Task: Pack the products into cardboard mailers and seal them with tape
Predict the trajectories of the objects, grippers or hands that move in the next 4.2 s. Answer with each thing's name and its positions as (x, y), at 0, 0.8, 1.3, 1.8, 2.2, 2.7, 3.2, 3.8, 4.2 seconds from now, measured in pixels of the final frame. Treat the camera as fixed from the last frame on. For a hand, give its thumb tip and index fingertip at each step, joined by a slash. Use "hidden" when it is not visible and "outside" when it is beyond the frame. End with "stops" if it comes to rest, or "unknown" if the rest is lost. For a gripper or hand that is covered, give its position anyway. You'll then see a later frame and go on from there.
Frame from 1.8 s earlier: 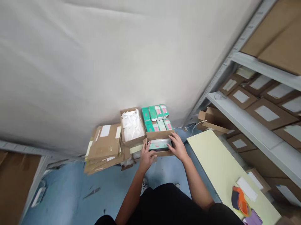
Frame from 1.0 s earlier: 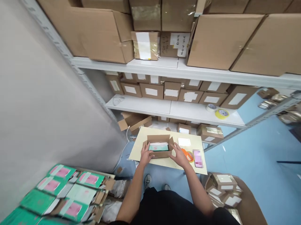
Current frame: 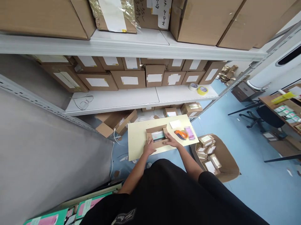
small cardboard mailer box: (158, 136) (158, 135) (157, 137) (160, 134) (159, 135) (160, 135) (160, 135) (164, 135) (164, 135)
orange and blue tape dispenser: (181, 134) (181, 134) (181, 134) (179, 134) (178, 133) (176, 130) (168, 132) stops
left hand: (156, 151)/(153, 139) (151, 139)/(150, 129) (156, 142)/(154, 137) (158, 139)/(157, 134) (159, 144)/(156, 134) (161, 143)/(157, 134) (161, 143)/(158, 134) (173, 127)/(171, 128) (171, 127)/(170, 128)
right hand: (165, 143)/(166, 133) (168, 135)/(169, 130) (168, 135)/(170, 129) unknown

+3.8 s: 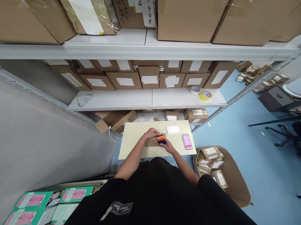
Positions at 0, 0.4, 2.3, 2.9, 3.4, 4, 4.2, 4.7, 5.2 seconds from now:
small cardboard mailer box: (152, 141) (153, 141) (154, 141) (157, 139) (147, 138) (140, 140) (147, 142) (140, 139) (134, 141)
orange and blue tape dispenser: (161, 139) (162, 139) (156, 138) (172, 137) (159, 136) (143, 138) (153, 141) (153, 141) (134, 139)
left hand: (161, 135)/(160, 135) (160, 133)/(159, 135) (144, 139)/(145, 141) (149, 136)/(148, 135) (138, 135)/(137, 135) (138, 135)/(137, 133) (145, 136)/(143, 135) (135, 134)/(138, 135) (131, 135)/(131, 135)
right hand: (160, 144)/(160, 140) (162, 142)/(161, 140) (156, 139)/(157, 136) (172, 139)/(177, 138) (158, 137)/(165, 138) (142, 139)/(149, 138) (151, 142)/(159, 142) (151, 141)/(158, 143) (131, 141)/(140, 138)

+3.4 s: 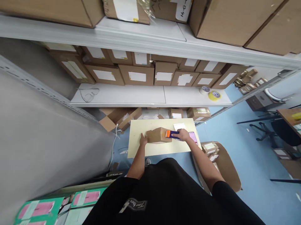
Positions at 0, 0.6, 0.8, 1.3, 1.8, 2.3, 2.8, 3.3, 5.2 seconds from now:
small cardboard mailer box: (159, 136) (153, 137) (160, 140) (153, 137) (147, 139) (159, 140) (145, 137) (151, 138) (161, 130)
orange and blue tape dispenser: (172, 134) (157, 136) (167, 138) (166, 138) (146, 137) (182, 141) (156, 135) (155, 135) (177, 140)
left hand: (147, 132)/(145, 133) (149, 133)/(146, 131) (156, 134)/(152, 132) (146, 131)/(148, 133) (141, 133)/(139, 133) (151, 135)/(150, 134) (135, 132)/(136, 133) (147, 132)/(144, 131) (158, 142)/(155, 135)
right hand: (172, 135)/(177, 136) (156, 136)/(163, 136) (166, 139)/(172, 139) (165, 139)/(171, 140) (144, 139)/(151, 136) (179, 142)/(185, 142) (154, 137)/(161, 136) (153, 137)/(160, 134) (163, 139)/(165, 136)

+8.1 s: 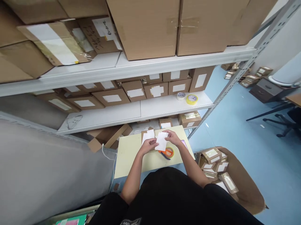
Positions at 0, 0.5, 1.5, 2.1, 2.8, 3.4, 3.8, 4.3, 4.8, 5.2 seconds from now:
white shipping label: (161, 141) (143, 135) (149, 137) (141, 136) (100, 147) (99, 151) (131, 144) (144, 142) (148, 141) (143, 141)
left hand: (158, 142)/(158, 142) (144, 139)/(145, 139) (147, 137)/(151, 137) (142, 138)/(144, 141) (95, 149)/(101, 150) (99, 158)/(99, 159) (133, 152)/(130, 147) (143, 147)/(141, 147) (146, 147)/(146, 146) (141, 148)/(140, 147)
right hand: (164, 139)/(163, 133) (154, 141)/(153, 141) (154, 140)/(154, 141) (143, 138)/(146, 140) (117, 139)/(121, 138) (102, 149)/(105, 154) (133, 148)/(135, 149) (147, 147)/(148, 148) (151, 142)/(153, 142) (147, 144)/(148, 143)

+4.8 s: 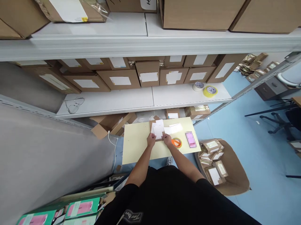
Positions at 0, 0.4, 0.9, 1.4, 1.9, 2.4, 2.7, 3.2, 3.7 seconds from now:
small cardboard mailer box: (157, 129) (157, 129) (157, 129) (157, 129) (157, 129) (157, 129) (151, 130) (143, 131) (137, 132)
white shipping label: (158, 131) (152, 131) (152, 131) (152, 131) (152, 131) (152, 130) (152, 130) (143, 131) hidden
left hand: (155, 136)/(155, 136) (150, 137)/(149, 137) (151, 137)/(151, 137) (152, 138)/(152, 138) (152, 138)/(150, 139) (157, 139)/(155, 132) (156, 139)/(155, 133) (145, 137)/(143, 132) (139, 137)/(135, 129)
right hand: (162, 132)/(162, 132) (157, 134)/(158, 133) (158, 137)/(160, 135) (159, 139)/(161, 136) (157, 139)/(160, 137) (157, 138)/(160, 137) (159, 138)/(158, 135) (151, 137)/(152, 135) (143, 138)/(144, 132)

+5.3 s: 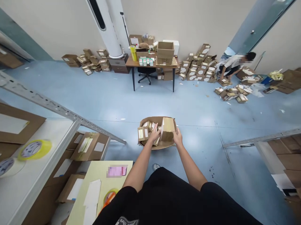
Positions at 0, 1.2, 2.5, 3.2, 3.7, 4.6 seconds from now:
orange and blue tape dispenser: (111, 198) (111, 198) (117, 198) outside outside outside
left hand: (160, 129)/(157, 124) (92, 195)/(88, 187) outside outside outside outside
right hand: (173, 131)/(174, 126) (105, 184)/(102, 173) (118, 210)/(116, 204) outside outside outside

